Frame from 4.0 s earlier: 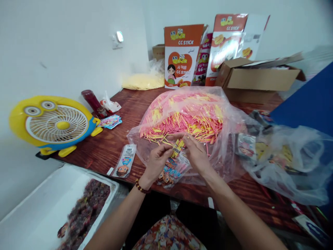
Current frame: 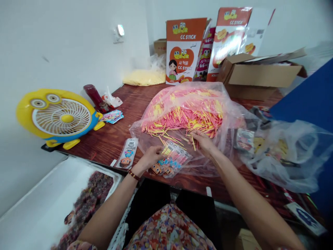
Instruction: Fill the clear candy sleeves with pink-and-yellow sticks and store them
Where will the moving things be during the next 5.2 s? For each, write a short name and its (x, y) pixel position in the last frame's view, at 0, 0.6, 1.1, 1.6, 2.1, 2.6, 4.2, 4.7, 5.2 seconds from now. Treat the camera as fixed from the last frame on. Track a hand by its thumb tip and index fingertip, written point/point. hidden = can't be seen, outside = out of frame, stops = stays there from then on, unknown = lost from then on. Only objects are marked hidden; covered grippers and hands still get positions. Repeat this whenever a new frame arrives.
clear cartoon candy sleeve: hidden hidden (129, 153) (128, 153) (127, 151) (128, 151) (127, 152) (124, 150) (138, 152)
bunch of pink and yellow candy sticks: hidden hidden hidden hidden hidden hidden (200, 130) (196, 137) (194, 135)
left hand: (169, 155)/(166, 155) (139, 144)/(139, 141) (130, 148)/(123, 145) (129, 147)/(123, 145) (128, 147)/(123, 144) (129, 147)/(123, 145) (129, 143)/(122, 143) (124, 142)/(121, 143) unknown
right hand: (189, 133)/(192, 136) (201, 128)/(200, 129) (203, 128)/(203, 127) (205, 131)/(205, 131) (208, 129)/(205, 130) (199, 132)/(195, 133) (196, 130)/(196, 130) (194, 134)/(193, 134) (191, 135)/(189, 135)

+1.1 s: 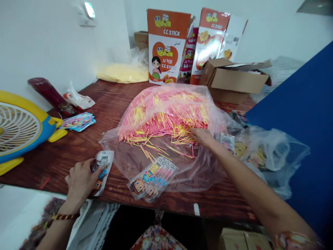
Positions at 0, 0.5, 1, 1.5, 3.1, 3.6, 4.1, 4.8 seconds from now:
clear cartoon candy sleeve: (102, 171) (102, 170) (100, 168) (100, 168) (100, 169) (95, 168) (112, 172) (148, 181)
bunch of pink and yellow candy sticks: hidden hidden hidden hidden (186, 138) (182, 146) (181, 145) (178, 150)
left hand: (104, 164)/(95, 160) (102, 164)/(95, 160) (101, 164)/(94, 159) (101, 164)/(95, 160) (102, 158)/(93, 158) (94, 158)/(90, 159) unknown
right hand: (190, 135)/(189, 133) (191, 138)/(191, 137) (194, 136)/(191, 136) (185, 139)/(182, 140) (182, 139)/(182, 138) (180, 143)/(179, 142) (177, 145)/(175, 145) (174, 149)/(173, 147)

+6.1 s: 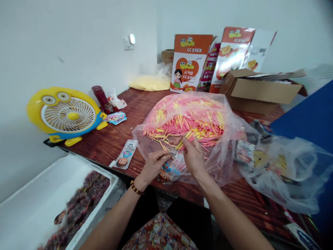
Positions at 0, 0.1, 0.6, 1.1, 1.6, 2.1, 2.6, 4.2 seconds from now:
clear cartoon candy sleeve: (168, 163) (167, 163) (169, 156) (166, 153) (162, 153) (164, 156) (164, 157) (164, 161)
bunch of pink and yellow candy sticks: (184, 142) (179, 144) (170, 149) (165, 150) (161, 150) (163, 149) (165, 152) (166, 155)
left hand: (171, 156)/(172, 158) (170, 155)/(172, 156) (170, 149)/(171, 149) (164, 146)/(167, 146) (160, 145)/(163, 143) (168, 154)/(166, 154) (169, 158)/(167, 155) (167, 159)/(165, 160)
right hand: (182, 139)/(177, 140) (178, 141)/(173, 140) (173, 137)/(166, 137) (178, 127)/(174, 127) (165, 148)/(170, 149) (167, 151)/(170, 151) (167, 152)/(170, 155) (170, 156)/(172, 160)

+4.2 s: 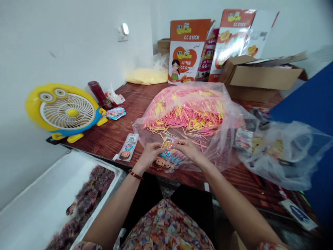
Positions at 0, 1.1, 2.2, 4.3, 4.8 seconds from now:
left hand: (168, 149)/(166, 150) (149, 144)/(149, 141) (129, 142)/(123, 143) (123, 139)/(122, 141) (122, 137)/(121, 136)
right hand: (171, 145)/(173, 150) (210, 131)/(208, 130) (202, 129)/(202, 130) (195, 132)/(196, 134) (188, 135)/(187, 136)

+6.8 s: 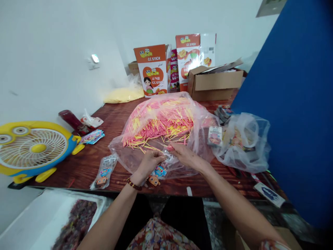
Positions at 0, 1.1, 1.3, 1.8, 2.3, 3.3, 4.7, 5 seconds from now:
clear cartoon candy sleeve: (160, 169) (158, 166) (161, 160) (157, 159) (154, 155) (151, 160) stops
bunch of pink candy sticks: (171, 148) (164, 143) (160, 147) (155, 153) (150, 149) (148, 152) stops
left hand: (168, 158)/(164, 161) (159, 154)/(160, 157) (160, 151)/(161, 154) (152, 149)/(154, 147) (146, 146)/(150, 143) (149, 154)/(150, 155) (150, 159)/(150, 156) (150, 159)/(151, 155)
right hand: (169, 150)/(173, 154) (161, 142)/(158, 140) (160, 138)/(156, 141) (164, 121)/(163, 122) (153, 145)/(156, 149) unknown

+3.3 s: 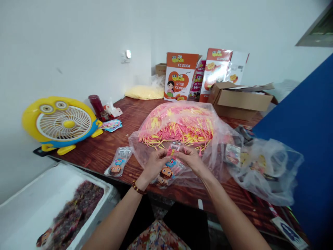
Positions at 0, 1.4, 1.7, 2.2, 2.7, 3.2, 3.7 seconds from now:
clear cartoon candy sleeve: (170, 162) (167, 161) (168, 160) (168, 160) (167, 162) (159, 161) (155, 166)
bunch of pink candy sticks: (172, 154) (170, 156) (170, 155) (170, 156) (169, 157) (160, 154) (160, 160)
left hand: (174, 156)/(173, 157) (173, 161)/(173, 159) (173, 162)/(174, 158) (169, 160)/(171, 159) (169, 160)/(170, 160) (161, 157)/(158, 156) (157, 163)/(158, 161)

